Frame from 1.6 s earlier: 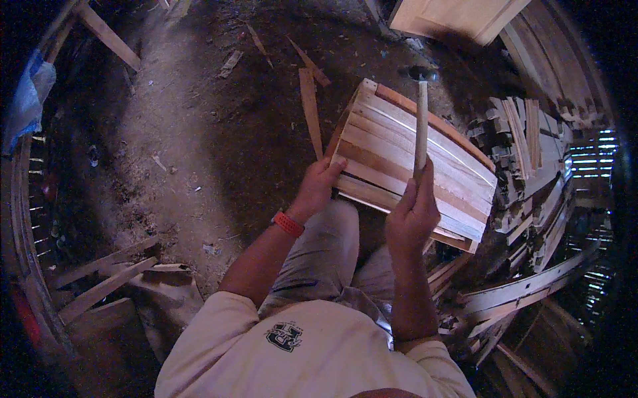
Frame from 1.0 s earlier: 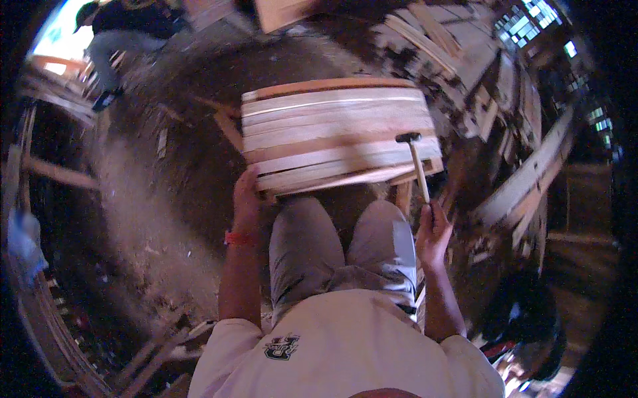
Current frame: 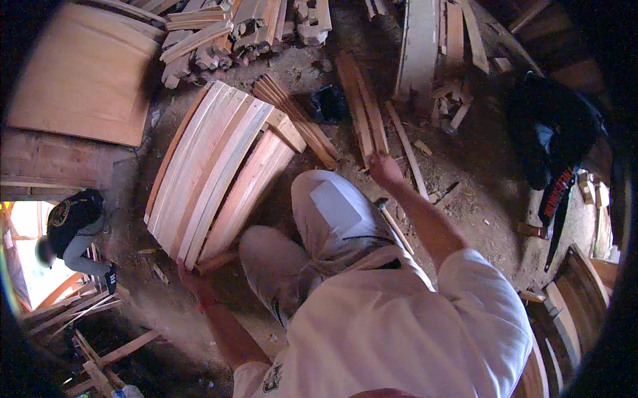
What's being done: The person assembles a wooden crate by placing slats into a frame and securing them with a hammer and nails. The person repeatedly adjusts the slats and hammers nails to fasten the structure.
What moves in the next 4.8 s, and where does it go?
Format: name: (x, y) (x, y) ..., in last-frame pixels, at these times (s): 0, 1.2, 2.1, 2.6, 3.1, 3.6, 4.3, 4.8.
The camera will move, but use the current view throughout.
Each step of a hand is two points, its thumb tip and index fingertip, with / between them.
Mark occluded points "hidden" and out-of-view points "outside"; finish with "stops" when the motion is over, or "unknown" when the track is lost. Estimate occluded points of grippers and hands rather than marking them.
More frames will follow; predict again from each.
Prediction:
left hand: (174, 263)/(182, 254) (192, 261)/(201, 253) (195, 250)/(203, 241) (194, 250)/(204, 241) (193, 250)/(200, 244) (168, 241)/(158, 244) (171, 237)/(168, 237) (164, 239)/(162, 239)
right hand: (368, 164)/(370, 163) (340, 117)/(341, 115) (167, 231)/(165, 228) (167, 230)/(166, 226) (165, 233)/(165, 228) (165, 233)/(164, 228) (169, 236)/(154, 235) (368, 166)/(371, 155)

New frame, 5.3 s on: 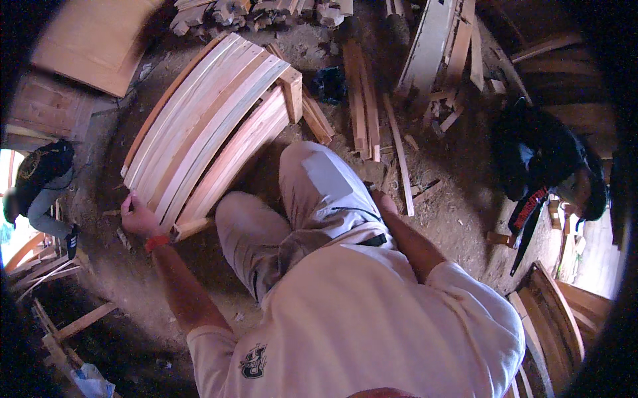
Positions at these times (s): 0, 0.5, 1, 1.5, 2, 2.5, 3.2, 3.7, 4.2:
wooden-handled hammer: hidden hidden (237, 122) (136, 176) (145, 178) (132, 162) (136, 150) (135, 170) (150, 187)
left hand: (134, 196)/(132, 198) (139, 191)/(138, 192) (143, 183)/(142, 183) (146, 188)/(143, 188) (143, 188)/(143, 188) (144, 188)/(144, 188) (146, 187)/(142, 188) (157, 191)/(170, 195) (153, 195)/(171, 198)
right hand: (367, 199)/(372, 198) (401, 177)/(400, 179) (272, 146)/(263, 132) (161, 182)/(147, 172) (168, 178)/(154, 167) (163, 178)/(146, 166) (167, 171)/(157, 157) (164, 183)/(157, 170) (171, 187)/(162, 174)

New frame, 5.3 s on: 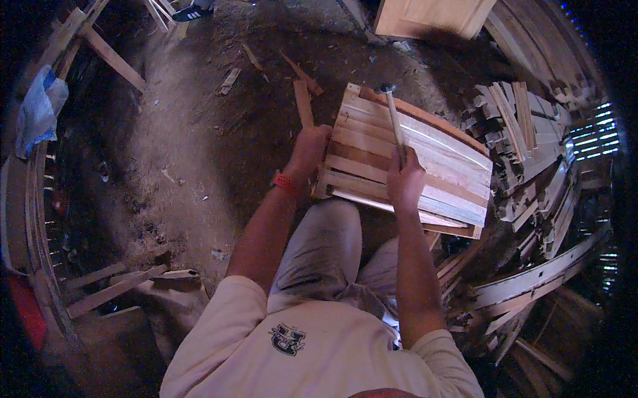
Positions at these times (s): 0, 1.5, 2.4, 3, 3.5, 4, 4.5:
wooden-handled hammer: (396, 126) (401, 126) (398, 143) (423, 137) (380, 149) (408, 132) (402, 142)
left hand: (331, 130)/(333, 140) (340, 166)/(340, 163) stops
right hand: (397, 151)/(403, 147) (401, 177)/(407, 161) (393, 184)/(403, 166) (405, 190)/(417, 172) (388, 189)/(394, 172) (400, 185)/(409, 166) (397, 186)/(407, 169)

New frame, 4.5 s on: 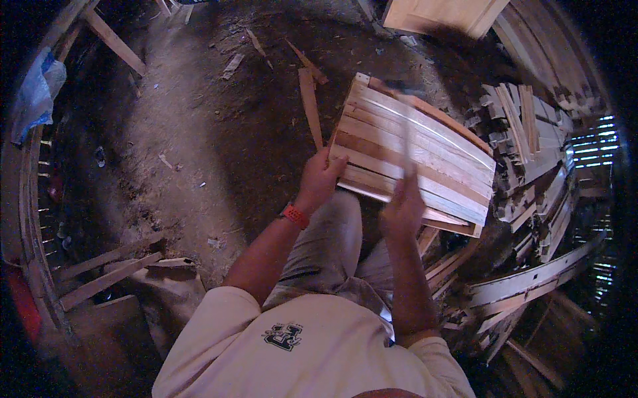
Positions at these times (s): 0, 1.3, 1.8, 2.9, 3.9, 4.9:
wooden-handled hammer: (409, 135) (426, 132) (383, 136) (426, 119) (406, 119) (431, 279)
left hand: (345, 157)/(345, 153) (346, 156)/(344, 152) (345, 157)/(342, 155) (345, 155)/(344, 154) (346, 156)/(344, 151) (316, 142)/(318, 134)
right hand: (402, 180)/(412, 163) (397, 180)/(405, 162) (395, 179)/(401, 162) (411, 176)/(419, 160) (408, 168)/(419, 152) (413, 297)/(415, 296)

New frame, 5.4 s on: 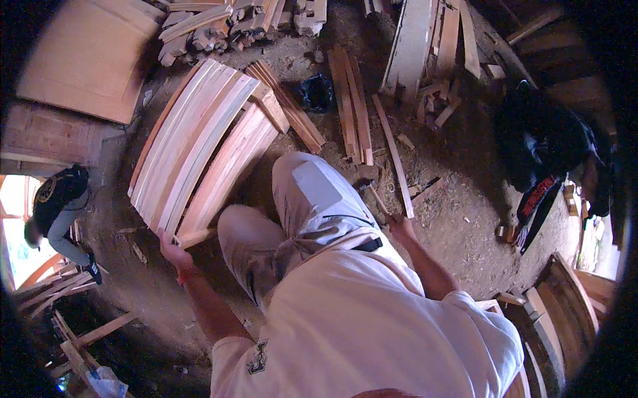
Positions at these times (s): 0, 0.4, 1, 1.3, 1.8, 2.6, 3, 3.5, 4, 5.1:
small metal nail: hidden hidden hidden hidden hidden (161, 193) (157, 205) stops
left hand: (160, 232)/(162, 226) (163, 234)/(166, 227) (178, 238)/(178, 237) (173, 231)/(180, 228) (177, 223)/(183, 217) (158, 213)/(169, 195) (155, 216)/(164, 200) (156, 215)/(164, 199) (157, 215)/(163, 200) (159, 218)/(165, 207)
right hand: (388, 217)/(388, 220) (351, 145)/(351, 147) (332, 104)/(334, 99) (336, 92)/(336, 88) (329, 97)/(326, 94) (164, 190)/(161, 190) (160, 202)/(154, 202) (158, 206)/(151, 200) (158, 205)/(152, 202) (159, 205)/(153, 205)

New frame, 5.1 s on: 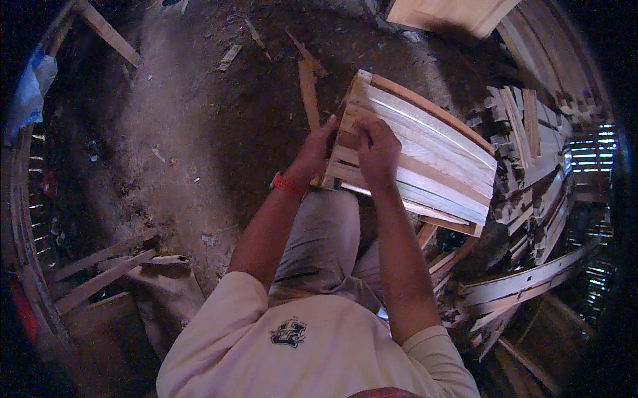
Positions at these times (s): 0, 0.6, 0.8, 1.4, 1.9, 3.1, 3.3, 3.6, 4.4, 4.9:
wooden-handled hammer: hidden hidden hidden (361, 301) hidden (383, 141) (399, 130) (407, 131) (380, 149) (422, 128)
left hand: (334, 120)/(346, 123) (348, 120)/(338, 100) (348, 117)/(337, 97) (330, 102)/(331, 93) (344, 111)/(344, 106) (351, 124)/(349, 117) stops
right hand: (361, 127)/(359, 118) (355, 132)/(350, 111) (368, 137)/(370, 115) (347, 318)/(350, 319) (363, 316)/(363, 314) (393, 187)/(397, 163) (402, 186)/(410, 160) (403, 188)/(412, 161) (396, 190)/(405, 165) (412, 184)/(420, 162)

